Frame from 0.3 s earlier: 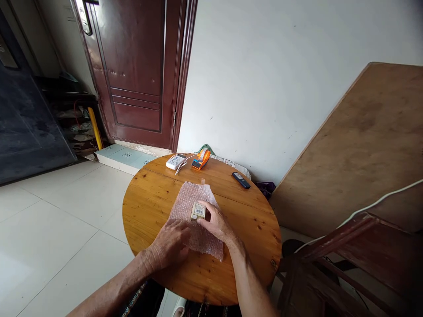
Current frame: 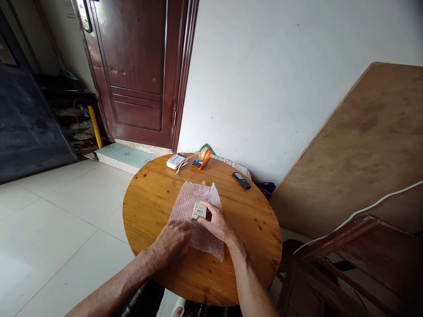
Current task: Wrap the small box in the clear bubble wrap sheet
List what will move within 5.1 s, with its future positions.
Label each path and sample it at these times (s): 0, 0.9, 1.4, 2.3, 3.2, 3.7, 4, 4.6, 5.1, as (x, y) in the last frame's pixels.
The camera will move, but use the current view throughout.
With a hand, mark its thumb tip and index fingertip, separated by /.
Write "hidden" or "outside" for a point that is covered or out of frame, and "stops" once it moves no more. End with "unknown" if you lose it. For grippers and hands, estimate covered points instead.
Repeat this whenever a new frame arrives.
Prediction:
clear bubble wrap sheet: (197, 225) (203, 205) (203, 203) (204, 204) (200, 201) (200, 199) (200, 199) (197, 202) (197, 202)
left hand: (184, 241)/(186, 244) (190, 204)/(191, 207) (194, 207)/(199, 197) (198, 208)/(200, 208) (199, 207)/(201, 206) (202, 207)/(201, 207) (201, 207)/(201, 207) (188, 196)/(188, 196) (185, 205)/(186, 192)
right hand: (202, 219)/(198, 204) (220, 203)/(211, 196) (213, 207)/(209, 204) (214, 207)/(211, 204) (208, 207)/(204, 201) (204, 211)/(201, 212) stops

